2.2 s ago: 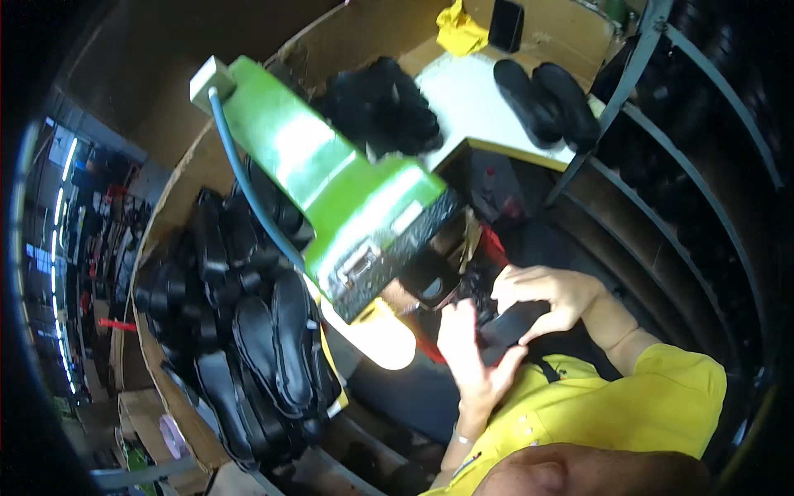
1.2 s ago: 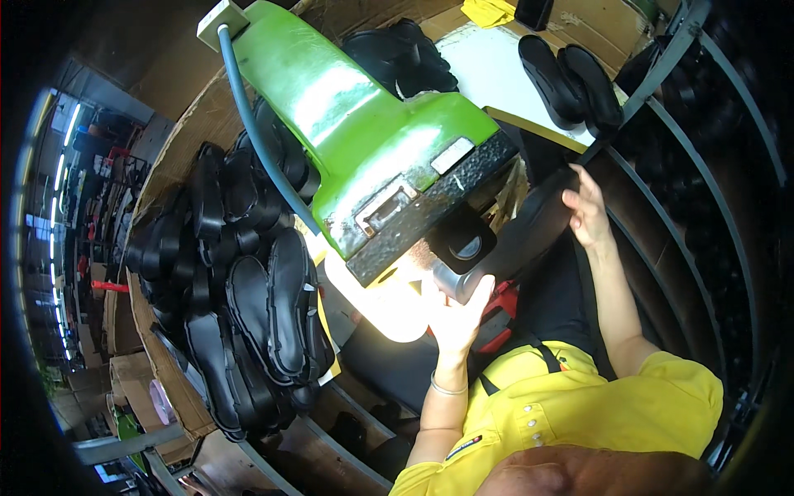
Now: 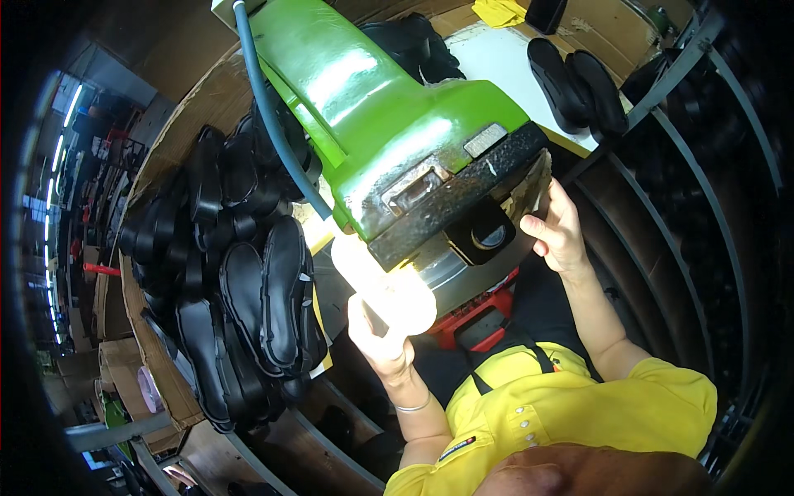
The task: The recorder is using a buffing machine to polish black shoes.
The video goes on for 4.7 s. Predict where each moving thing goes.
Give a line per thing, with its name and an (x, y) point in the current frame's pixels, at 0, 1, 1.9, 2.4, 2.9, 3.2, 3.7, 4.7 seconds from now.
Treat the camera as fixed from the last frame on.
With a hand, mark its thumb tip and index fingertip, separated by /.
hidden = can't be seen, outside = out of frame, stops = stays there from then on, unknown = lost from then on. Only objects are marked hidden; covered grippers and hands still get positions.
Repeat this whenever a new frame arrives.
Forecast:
black shoe sole: (469, 275) (441, 286) (455, 282) (437, 286) (455, 270) (447, 282) (466, 291) (494, 250)
left hand: (402, 315)/(374, 290) (398, 322)/(361, 305) (426, 275)/(396, 275) (431, 313)/(410, 310) (455, 268)/(435, 265) (441, 279)/(421, 289) (450, 270)/(435, 276) (424, 287)/(401, 283)
right hand: (521, 218)/(528, 185) (507, 225)/(508, 194) (483, 242)/(486, 216) (451, 285)/(456, 251) (479, 277)/(474, 247) (464, 293)/(458, 264) (454, 335)/(442, 313) (536, 233)/(536, 197)

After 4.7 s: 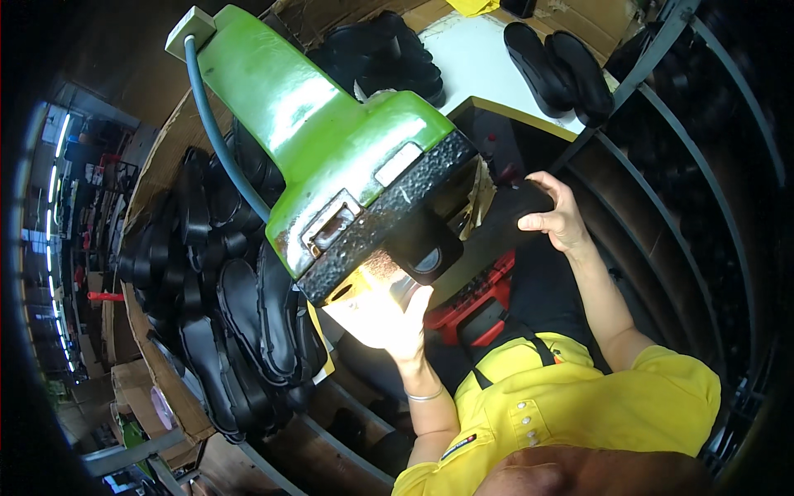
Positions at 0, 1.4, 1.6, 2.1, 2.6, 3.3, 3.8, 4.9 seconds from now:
black shoe sole: (481, 246) (487, 245) (457, 272) (469, 255) (432, 285) (434, 280) (434, 283) (445, 274)
left hand: (414, 288)/(391, 287) (418, 280)/(399, 289) (411, 295)/(390, 314) (438, 262)/(412, 270) (389, 298)/(372, 295) (433, 288)/(399, 293) (437, 305)/(405, 307) (453, 290)/(431, 287)
right hand: (523, 225)/(521, 188) (511, 230)/(511, 169) (487, 242)/(483, 184) (497, 220)/(494, 161) (458, 280)/(462, 221) (447, 294)/(454, 234) (447, 304)/(454, 243) (455, 290)/(464, 240)

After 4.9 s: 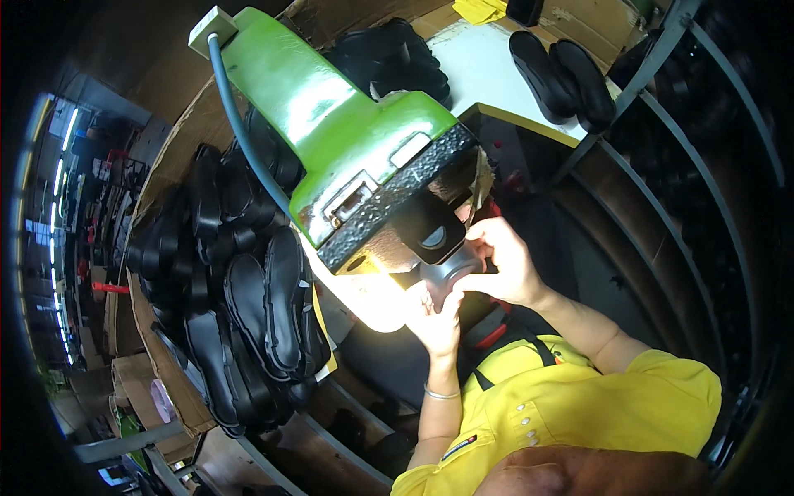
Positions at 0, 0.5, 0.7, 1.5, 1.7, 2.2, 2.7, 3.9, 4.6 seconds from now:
black shoe sole: (449, 273) (475, 269) (538, 100) (540, 72) stops
black shoe sole: hidden (379, 53) (379, 53) (381, 52) (392, 45) (525, 248) (472, 281) (490, 234) (485, 243)
left hand: (457, 288)/(435, 285) (471, 306)/(439, 284) (444, 314)/(450, 309) (488, 330)/(468, 313) (497, 333)/(475, 311) (526, 319)/(496, 294) (473, 265)/(452, 245) (468, 278)/(429, 264) (454, 282)/(414, 266)
right hand: (459, 287)/(468, 239) (500, 285)/(493, 241) (593, 144)/(598, 133) (385, 68)/(374, 53) (406, 70)/(401, 63) (550, 307)/(542, 291) (482, 332)/(465, 303) (539, 180)/(540, 146) (529, 184)/(531, 148)

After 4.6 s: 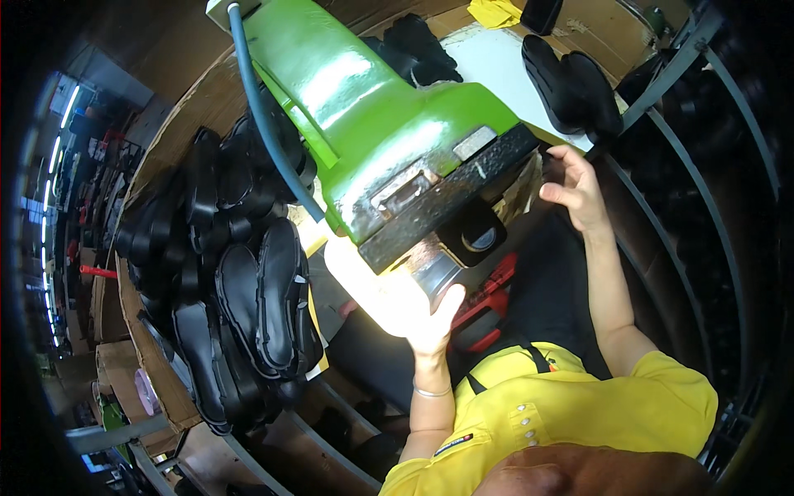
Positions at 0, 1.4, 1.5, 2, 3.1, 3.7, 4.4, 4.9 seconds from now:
black shoe sole: (496, 248) (445, 279) (451, 279) (454, 278) (443, 278) (493, 273) (504, 240) (464, 272)
left hand: (457, 285)/(417, 267) (401, 318)/(399, 314) (392, 324)/(394, 320) (432, 307)/(413, 288) (445, 279)/(424, 269) (466, 287)/(449, 278) (423, 283)/(397, 273) (381, 308)/(380, 296)
right hand: (540, 192)/(543, 156) (503, 228)/(507, 188) (499, 230)/(503, 191) (486, 241)/(492, 205) (451, 276)/(460, 230) (535, 277)/(525, 253) (541, 200)/(539, 157) (513, 225)/(509, 178)

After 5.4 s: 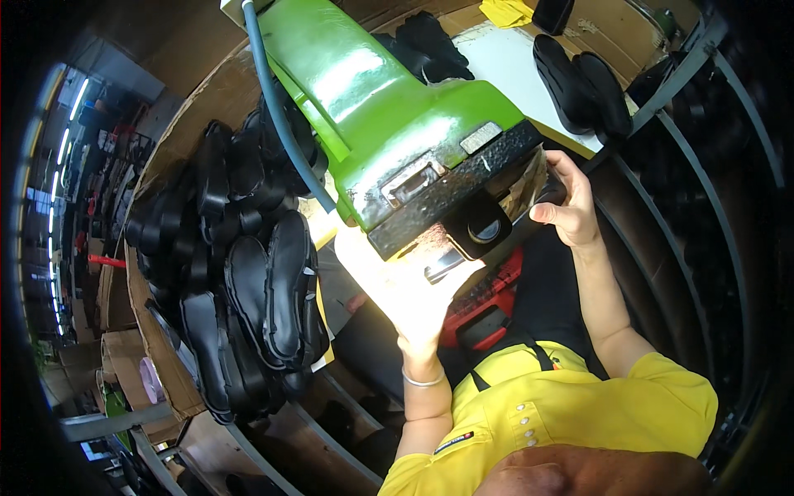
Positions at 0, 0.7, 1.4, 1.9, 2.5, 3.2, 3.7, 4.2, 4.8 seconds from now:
black shoe sole: (490, 250) (437, 284) (468, 267) (487, 251) (485, 253) (471, 261) (471, 267) (473, 251) (431, 279)
left hand: (453, 259)/(427, 257) (409, 306)/(377, 295) (460, 270)/(421, 270) (454, 271)/(422, 262) (449, 278)/(421, 276) (413, 277)/(411, 267) (384, 282)/(380, 270) (453, 281)/(427, 271) (407, 308)/(375, 304)
right hand: (529, 213)/(533, 158) (478, 269)/(482, 226) (507, 223)/(500, 171) (518, 214)/(512, 167) (518, 219)/(511, 170) (493, 277)/(499, 226) (500, 284)/(506, 234) (512, 241)/(509, 193) (457, 293)/(459, 241)

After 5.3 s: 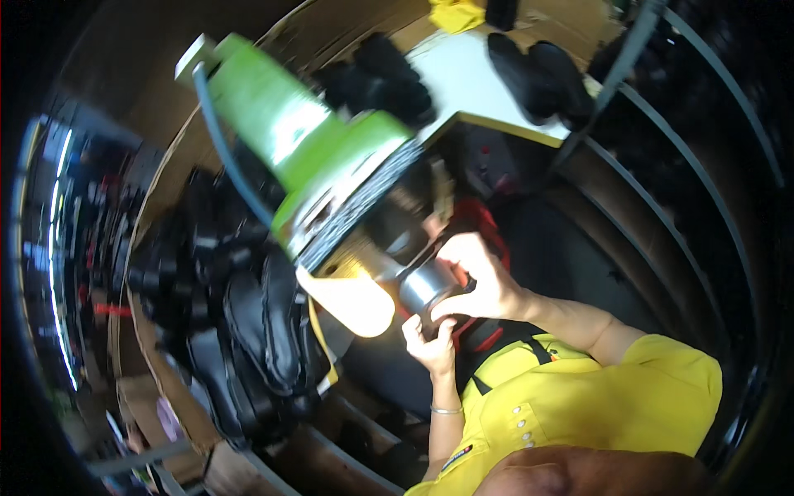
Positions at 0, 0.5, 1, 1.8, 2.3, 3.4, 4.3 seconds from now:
black shoe sole: (428, 291) (437, 274) (434, 299) (517, 72) stops
black shoe sole: (390, 72) (390, 72) (390, 72) (390, 72) (450, 94) (485, 264) (476, 234)
left hand: (453, 315)/(422, 316) (442, 296)/(414, 284) (427, 327)/(418, 301) (456, 283)/(451, 281) (449, 322)/(430, 305) (466, 283)/(428, 262) (460, 277)/(425, 262)
right hand: (439, 316)/(442, 257) (451, 286)/(462, 237) (451, 316)/(439, 269) (516, 99)/(500, 82) (448, 145)/(454, 135) (532, 234)/(527, 209) (519, 149)/(511, 119)

